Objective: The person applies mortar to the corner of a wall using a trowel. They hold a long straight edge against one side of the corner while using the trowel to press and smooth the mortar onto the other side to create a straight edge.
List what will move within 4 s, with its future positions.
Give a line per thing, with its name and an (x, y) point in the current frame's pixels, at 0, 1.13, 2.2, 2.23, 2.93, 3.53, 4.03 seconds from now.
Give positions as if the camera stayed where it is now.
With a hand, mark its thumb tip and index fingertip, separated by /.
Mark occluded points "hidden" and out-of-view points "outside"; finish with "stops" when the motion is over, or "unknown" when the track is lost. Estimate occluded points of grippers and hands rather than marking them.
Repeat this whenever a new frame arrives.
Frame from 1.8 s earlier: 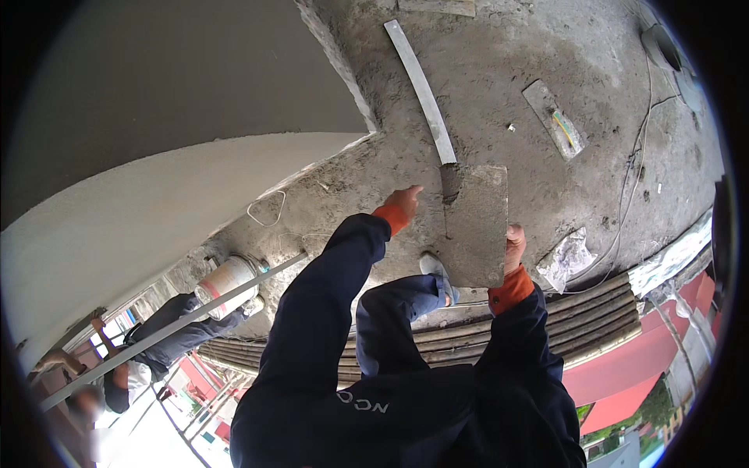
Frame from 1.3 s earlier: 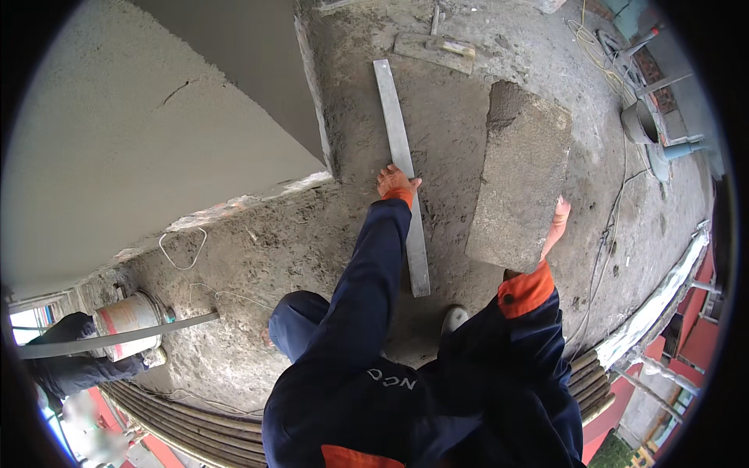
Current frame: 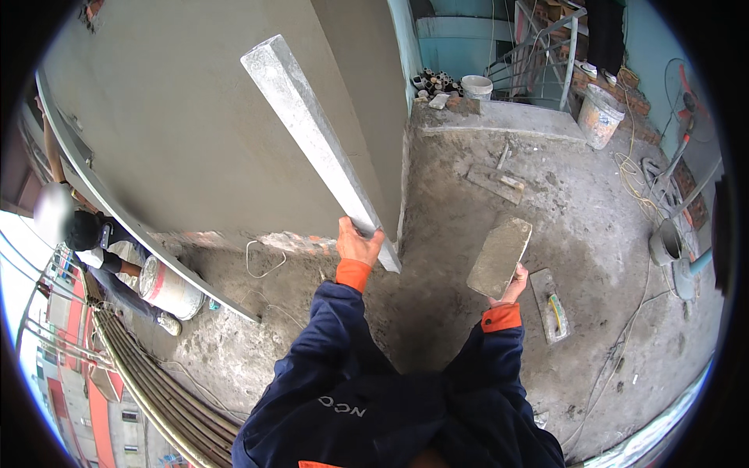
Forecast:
long aluminium straight edge: (331, 170) (343, 150) (346, 163) (348, 161) (347, 166) (347, 165) (342, 153)
mortar-covered rectangular plastering float: (500, 256) (487, 254) (485, 255) (484, 255) (483, 255) stops
left hand: (378, 232)/(353, 223) (379, 208)/(349, 194) (375, 204)/(345, 193) (375, 204)/(345, 193) (376, 203)/(340, 188) (376, 202)/(341, 187) (380, 205)/(346, 197)
right hand: (519, 265)/(506, 254) (507, 261)/(494, 252) (505, 259)/(493, 252) (505, 259)/(493, 252) (504, 258)/(493, 253) (502, 257)/(489, 251) (497, 259)/(483, 252)

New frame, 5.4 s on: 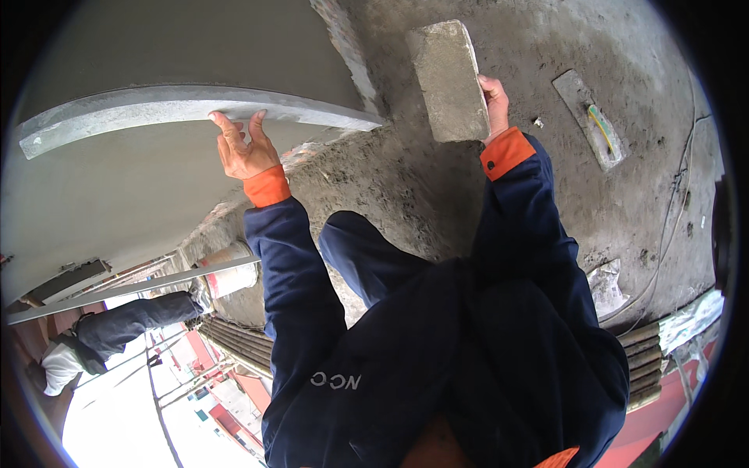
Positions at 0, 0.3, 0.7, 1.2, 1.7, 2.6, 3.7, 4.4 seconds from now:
long aluminium straight edge: (205, 103) (204, 108) (200, 104) (177, 108) (151, 112) (172, 110) (190, 104) (160, 108)
mortar-covered rectangular plastering float: (451, 82) (447, 82) (436, 97) (336, 96) (190, 73) (322, 85) (447, 143) (341, 102)
left hand: (262, 114)/(207, 116) (260, 112)/(171, 112) (262, 112)/(174, 108) (244, 116)/(177, 103) (244, 116)/(178, 100) (243, 116)/(176, 103) (251, 106)/(179, 95) (247, 113)/(175, 102)
right hand: (478, 77)/(455, 75) (470, 75)/(449, 76) (433, 90)/(441, 85) (348, 114)/(344, 82) (220, 100)/(204, 56) (311, 83)/(330, 76) (472, 133)/(459, 122) (373, 92)/(342, 92)

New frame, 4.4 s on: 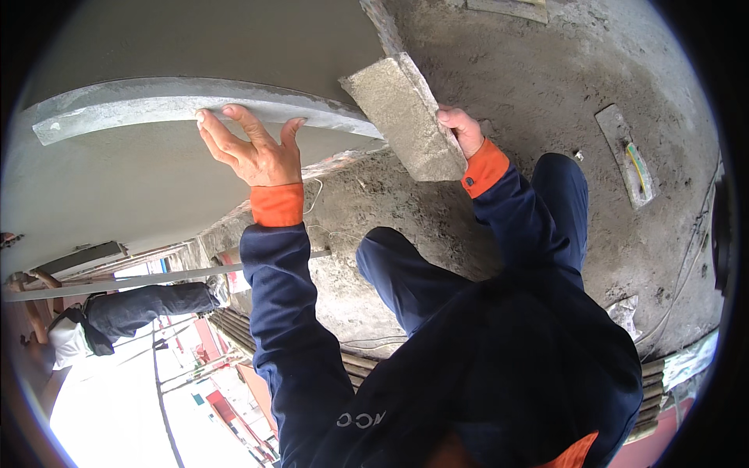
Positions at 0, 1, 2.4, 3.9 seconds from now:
long aluminium straight edge: (208, 99) (281, 105) (260, 104) (197, 108)
mortar-covered rectangular plastering float: (404, 118) (452, 172) (443, 138) (276, 76)
left hand: (302, 117)/(230, 96) (300, 118)/(232, 95) (295, 120)/(228, 95) (282, 125)/(234, 101)
right hand: (439, 113)/(404, 107) (449, 185)/(451, 164) (447, 129)/(442, 135) (302, 105)/(286, 59)

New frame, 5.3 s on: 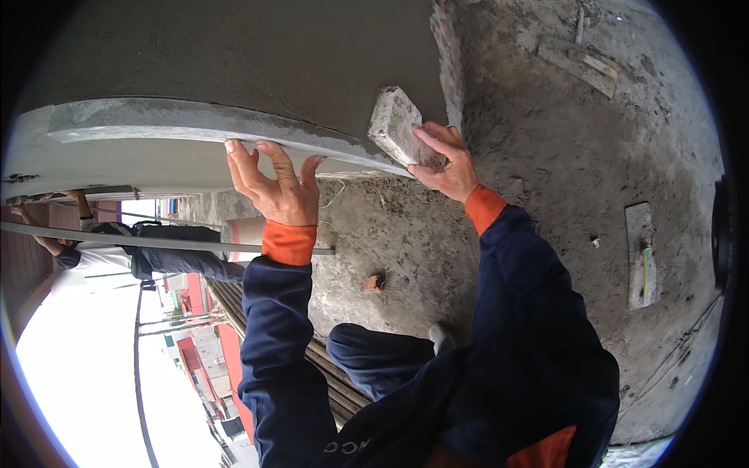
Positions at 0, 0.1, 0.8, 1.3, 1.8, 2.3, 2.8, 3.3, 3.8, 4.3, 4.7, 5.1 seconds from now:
long aluminium straight edge: (234, 125) (254, 126) (261, 129) (269, 123) (291, 137) (296, 134) (298, 136) (288, 132) (275, 125) (251, 120) (223, 113) (260, 116)
mortar-covered rectangular plastering float: (406, 131) (431, 127) (445, 144) (364, 135) (429, 169) (498, 194) (476, 175) (480, 168) (433, 181) (377, 164) (298, 146) (447, 134)
left hand: (312, 156)/(268, 132) (315, 152)/(270, 130) (319, 152)/(270, 131) (314, 148)/(252, 127) (312, 150)/(263, 125) (317, 150)/(267, 125) (317, 149)/(266, 124) (318, 151)/(267, 127) (321, 148)/(270, 124) (319, 151)/(269, 127) (301, 151)/(279, 126) (319, 148)/(266, 127)
right hand: (408, 164)/(409, 128) (423, 137)/(433, 112) (435, 130)/(450, 128) (354, 183)/(386, 127) (432, 187)/(452, 155) (489, 191)/(510, 187) (471, 173)/(485, 164) (489, 159)/(476, 159) (446, 198)/(436, 159) (396, 201)/(385, 144) (336, 194)/(320, 124) (463, 152)/(445, 111)

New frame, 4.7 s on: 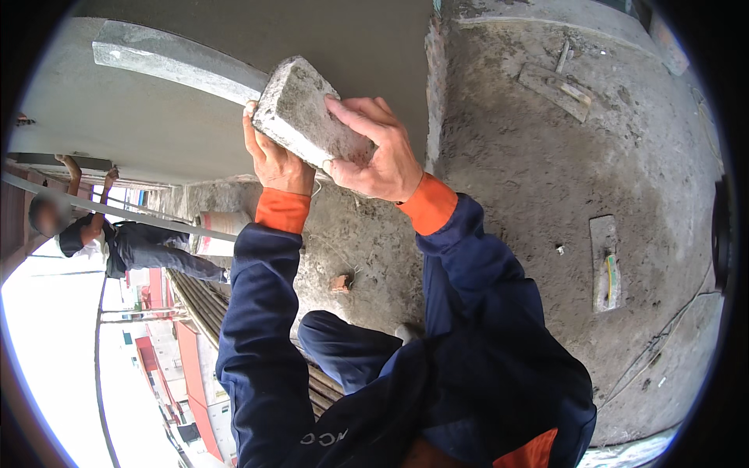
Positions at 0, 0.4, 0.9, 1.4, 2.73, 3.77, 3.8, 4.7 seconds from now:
long aluminium straight edge: (240, 82) (276, 89) (279, 99) (243, 84) (274, 94) (282, 99) (276, 101) (316, 118)
mortar-covered rectangular plastering float: (310, 118) (436, 131) (414, 160) (303, 69) (397, 96) (422, 163) (414, 157) (472, 166)
left hand: (302, 131)/(290, 103) (319, 131)/(285, 97) stops
right hand: (336, 167)/(333, 103) (449, 147)/(436, 113) (420, 187)/(423, 148) (327, 115)/(330, 61) (392, 113)/(405, 87) (416, 158)/(429, 153) (410, 151)/(424, 145) (468, 158)/(471, 158)

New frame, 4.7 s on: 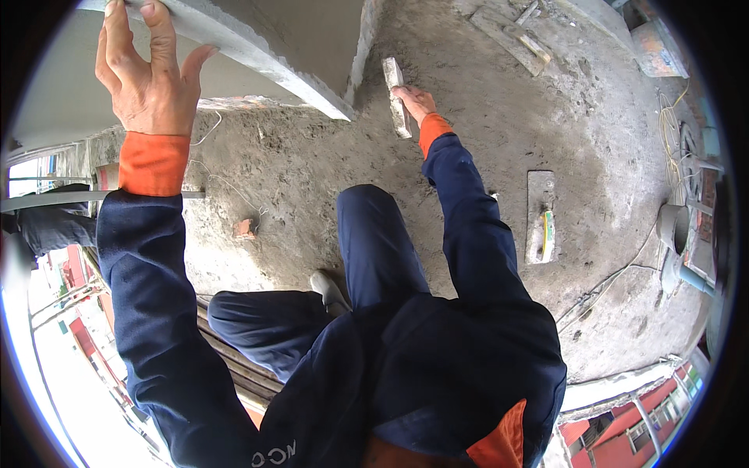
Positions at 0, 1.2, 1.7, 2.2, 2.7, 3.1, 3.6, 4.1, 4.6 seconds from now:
long aluminium straight edge: (205, 26) (175, 11) (159, 1) outside (149, 8) (153, 3) outside (168, 5) outside
mortar-covered rectangular plastering float: (397, 97) (372, 93) (314, 99) outside (267, 27) (257, 64) (207, 45) (437, 154) hidden
left hand: (212, 41)/outside (210, 48)/outside (209, 46)/outside (208, 48)/outside (206, 49)/outside (205, 51)/(159, 1) (200, 44)/outside (211, 46)/outside (211, 46)/outside
right hand: (394, 88)/(397, 89) (392, 94)/(373, 78) (322, 137)/(330, 88) (255, 36)/outside (281, 65)/(299, 11) (284, 97)/(301, 40) (245, 98)/(265, 24) (375, 100)/(381, 90) (301, 32)/(299, 34)

